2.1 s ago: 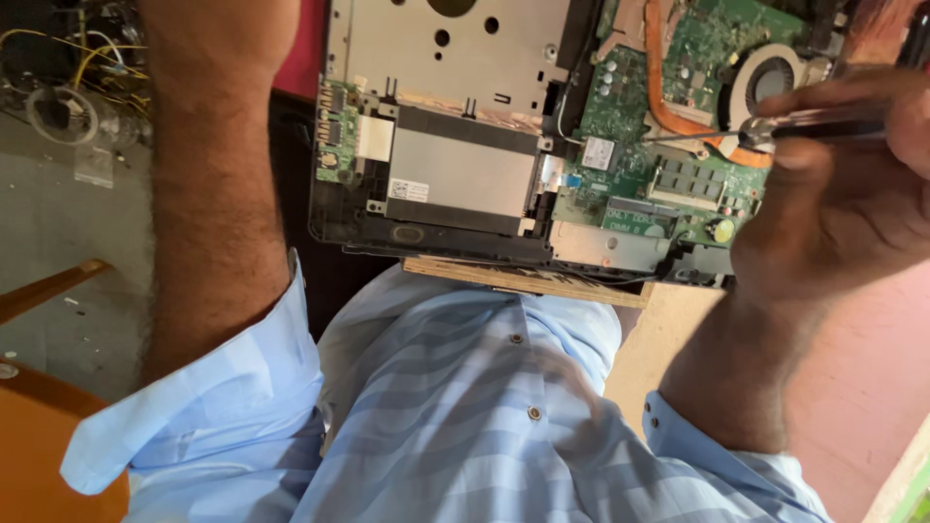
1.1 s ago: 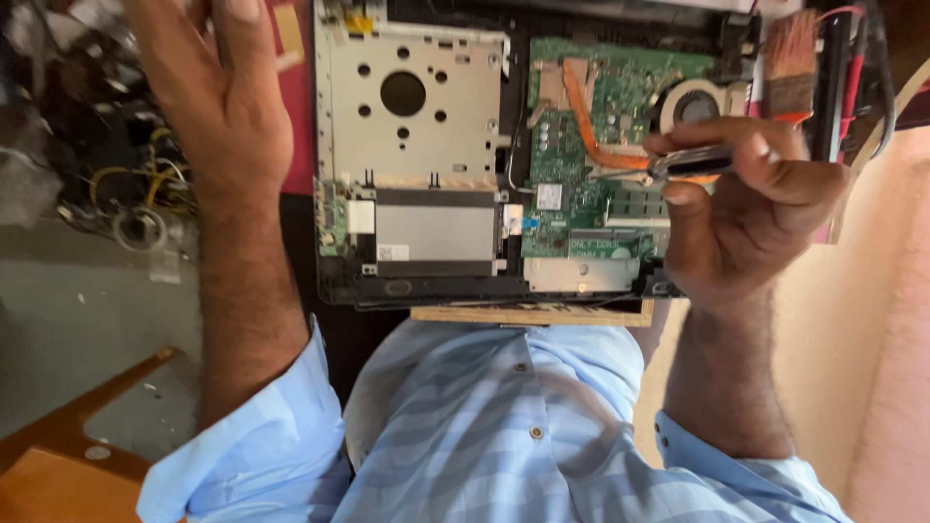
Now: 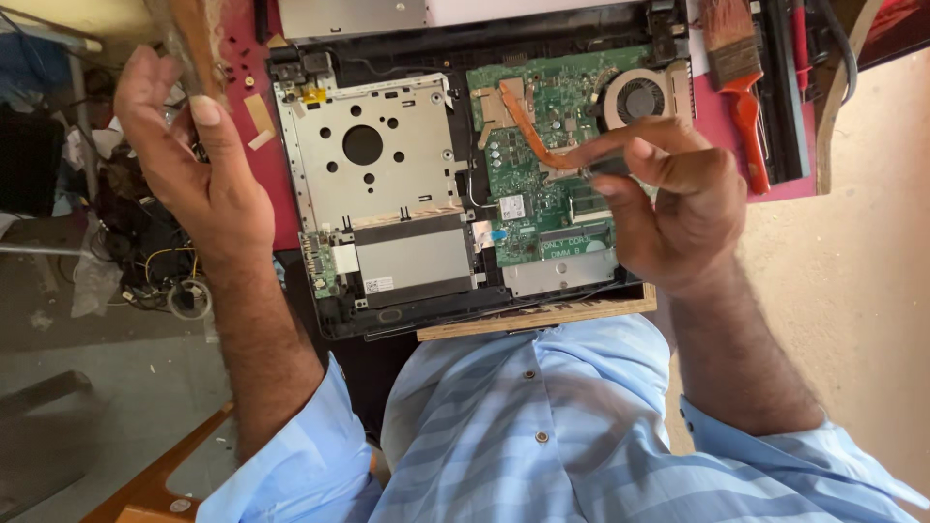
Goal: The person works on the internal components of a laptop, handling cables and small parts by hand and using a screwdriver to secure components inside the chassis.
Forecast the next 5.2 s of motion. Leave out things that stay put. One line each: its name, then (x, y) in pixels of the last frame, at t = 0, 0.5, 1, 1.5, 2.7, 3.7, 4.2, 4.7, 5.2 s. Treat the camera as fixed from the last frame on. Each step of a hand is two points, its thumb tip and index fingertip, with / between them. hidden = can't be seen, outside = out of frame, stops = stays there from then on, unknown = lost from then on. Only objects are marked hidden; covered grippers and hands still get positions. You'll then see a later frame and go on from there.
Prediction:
black-handled screwdriver: (602, 169) (592, 166) (587, 172) (734, 153) (678, 164) (687, 162) (681, 158) (680, 161) (679, 153)
left hand: (196, 109)/(149, 63) (198, 121)/(158, 69) (218, 120)/(213, 106) (211, 128)/(212, 125) (202, 136)/(226, 154) (198, 132)/(219, 135) (204, 125)/(213, 115) (206, 136)/(214, 114) (210, 128)/(222, 128)
right hand: (594, 170)/(633, 147) (596, 167)/(639, 147) (586, 177)/(634, 155) (708, 166)/(770, 149) (683, 171)/(746, 150) (667, 159)/(742, 136) (690, 151)/(773, 130) (683, 156)/(769, 140) (685, 154)/(750, 143)

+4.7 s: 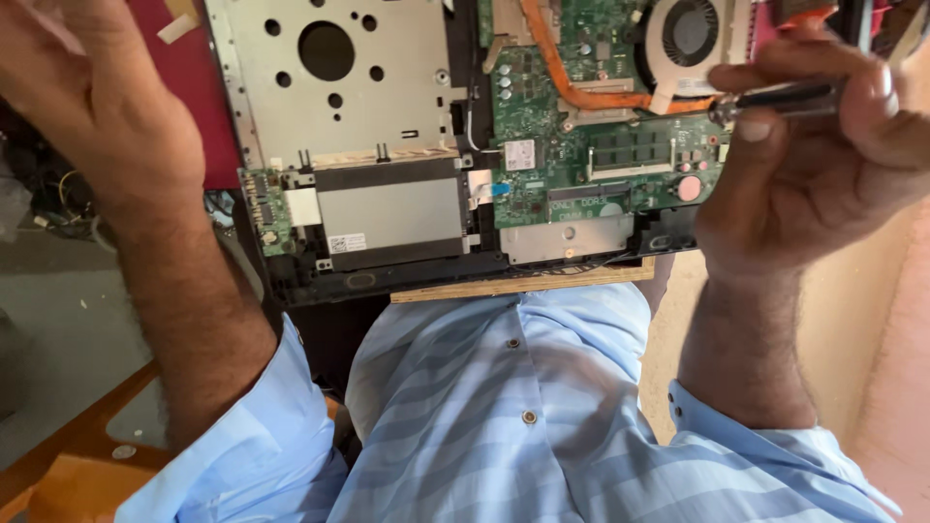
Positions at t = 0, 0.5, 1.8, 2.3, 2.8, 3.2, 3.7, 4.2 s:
black-handled screwdriver: (741, 106) (746, 95) (731, 108) (760, 101) outside outside outside hidden
left hand: (96, 8)/outside outside/(127, 3) outside/(143, 57) outside/(118, 6) outside outside outside outside
right hand: (742, 100)/(872, 86) (749, 97)/(851, 87) (756, 91)/(841, 70) (770, 102)/(868, 88) (784, 7)/outside outside outside outside

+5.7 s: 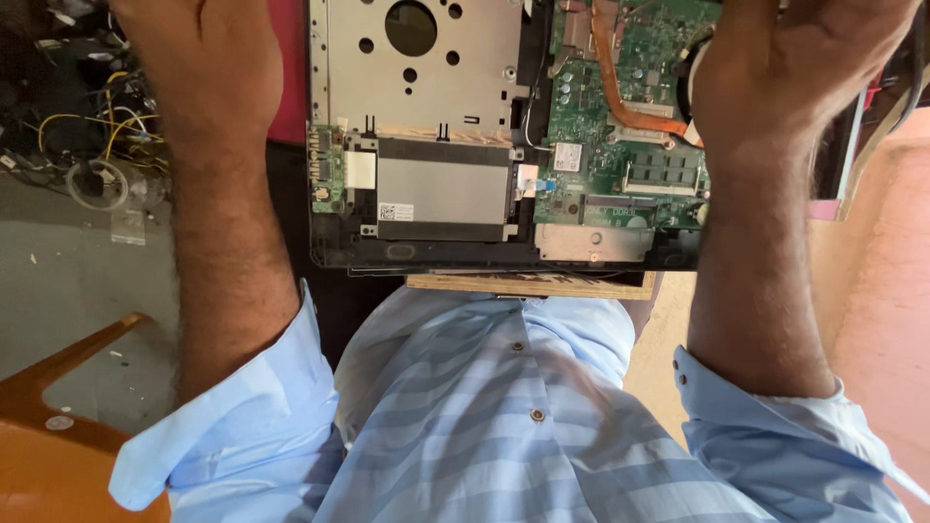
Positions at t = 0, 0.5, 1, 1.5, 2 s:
right hand: outside outside outside/(773, 52) stops

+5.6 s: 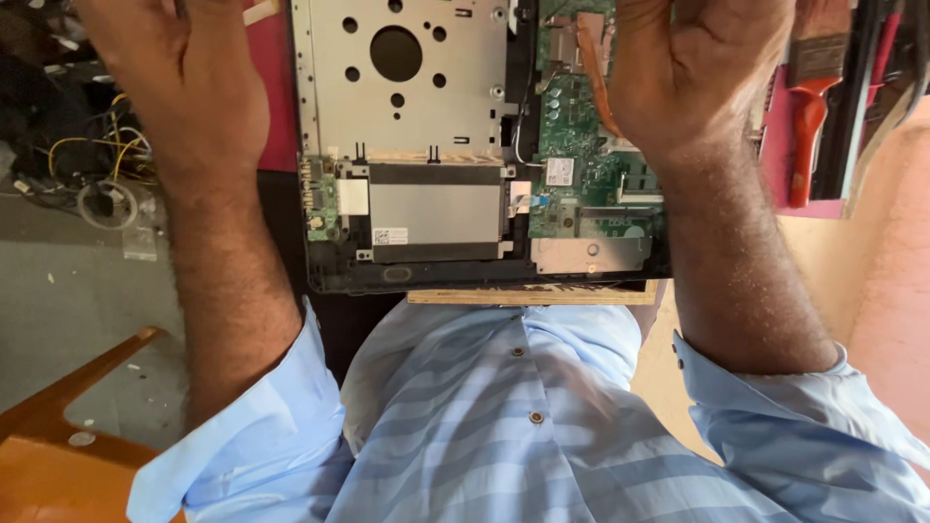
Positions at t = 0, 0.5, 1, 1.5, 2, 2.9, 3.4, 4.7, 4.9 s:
black-handled screwdriver: hidden hidden hidden outside outside (640, 37) (636, 37) (636, 32) (608, 54)
right hand: outside/(664, 12) outside/(666, 5) outside/(695, 47) outside outside (613, 53)/outside (620, 31)/(675, 28) (602, 34)/outside (595, 48)/(666, 9)

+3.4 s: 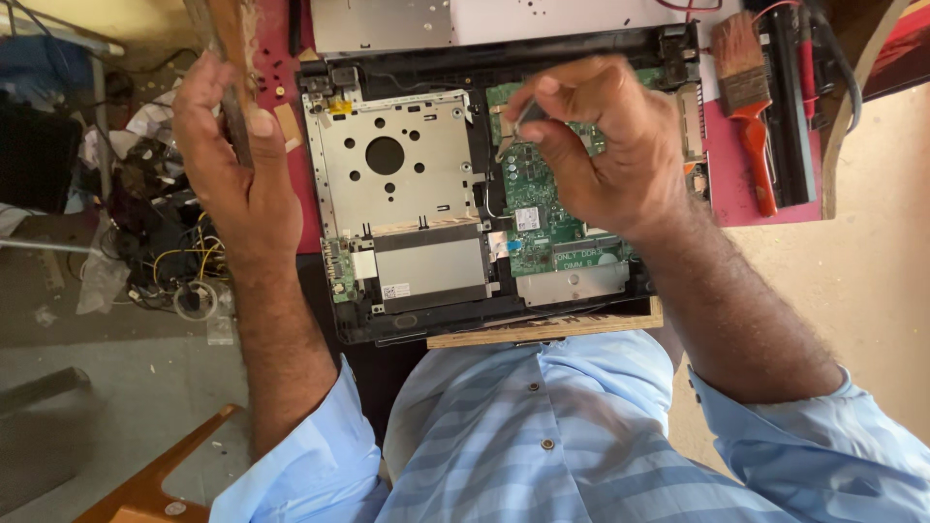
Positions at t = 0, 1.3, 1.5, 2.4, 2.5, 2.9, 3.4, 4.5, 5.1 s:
black-handled screwdriver: (527, 116) (534, 111) (520, 128) (518, 119) (518, 131) (514, 120) (516, 131) hidden hidden
left hand: (258, 123)/(222, 75) (256, 132)/(213, 80) (253, 135)/(212, 83) (255, 126)/(224, 93) (261, 121)/(239, 98) (256, 129)/(239, 108) (253, 127)/(234, 108) (246, 129)/(198, 67) (263, 111)/(213, 51)
right hand: (518, 114)/(551, 106) (512, 116)/(566, 82) (509, 126)/(552, 92) (513, 129)/(556, 91) (510, 131)/(552, 100) (496, 132)/(543, 87) (518, 139)/(566, 111) unknown

